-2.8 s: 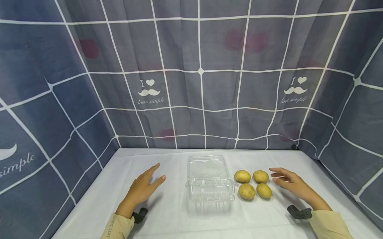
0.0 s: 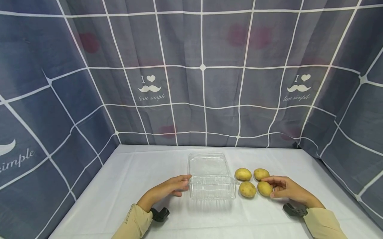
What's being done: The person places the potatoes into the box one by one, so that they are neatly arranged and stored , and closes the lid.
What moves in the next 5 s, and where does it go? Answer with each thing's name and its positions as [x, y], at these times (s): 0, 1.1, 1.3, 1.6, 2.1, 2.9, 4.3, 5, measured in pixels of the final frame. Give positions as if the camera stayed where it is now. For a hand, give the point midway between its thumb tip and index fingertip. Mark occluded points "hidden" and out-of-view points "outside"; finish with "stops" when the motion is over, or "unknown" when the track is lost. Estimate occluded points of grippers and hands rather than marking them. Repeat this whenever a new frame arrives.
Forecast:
clear plastic clamshell box: [210, 178] [211, 178] [211, 178] [211, 177] [211, 175] [210, 172] stops
yellow potato: [264, 189] [267, 187] [267, 186] [265, 183] [260, 179] [252, 175] [239, 172] [231, 173]
right hand: [267, 190] [269, 188] [269, 187] [267, 184] [261, 180] [253, 176] [240, 174] [231, 175]

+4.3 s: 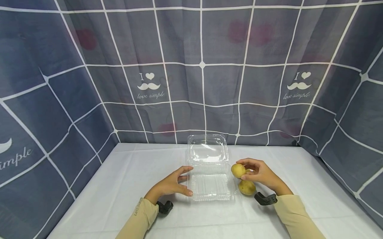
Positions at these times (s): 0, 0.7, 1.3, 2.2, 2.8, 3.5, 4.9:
yellow potato: [238, 171] [231, 171] [224, 173] [215, 175] [210, 177] [203, 181] [198, 188]
right hand: [239, 172] [231, 173] [225, 175] [215, 177] [210, 179] [202, 184] [198, 190]

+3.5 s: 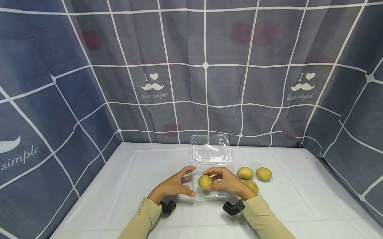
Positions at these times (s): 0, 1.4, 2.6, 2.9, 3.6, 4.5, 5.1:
yellow potato: [205, 181] [201, 188] stops
right hand: [204, 184] [201, 190] [202, 191] [202, 189] [205, 180] [218, 169] [228, 165]

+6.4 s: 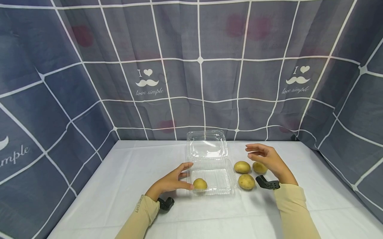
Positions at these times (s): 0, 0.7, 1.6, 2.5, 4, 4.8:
yellow potato: [260, 167] [260, 167] [260, 167] [260, 167] [255, 161] [247, 158]
right hand: [247, 152] [255, 153] [261, 161] [260, 167] [255, 160] [247, 158]

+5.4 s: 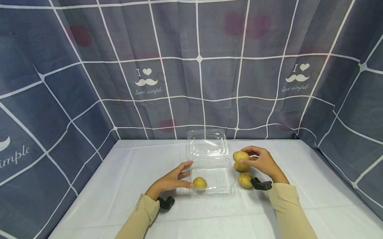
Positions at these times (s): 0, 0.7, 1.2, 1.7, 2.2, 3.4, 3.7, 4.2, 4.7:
yellow potato: [241, 157] [234, 156] [228, 157] [222, 158] [215, 160] [207, 167] [206, 167] [203, 169] [201, 170]
right hand: [241, 157] [234, 157] [227, 158] [221, 159] [215, 161] [206, 167] [205, 168] [201, 171] [199, 172]

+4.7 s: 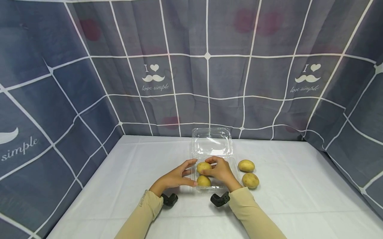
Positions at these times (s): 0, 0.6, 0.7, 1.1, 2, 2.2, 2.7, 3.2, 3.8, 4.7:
right hand: [202, 169] [200, 170] [200, 170] [201, 169] [209, 168] [211, 167] [220, 170] [229, 171] [241, 169] [252, 171]

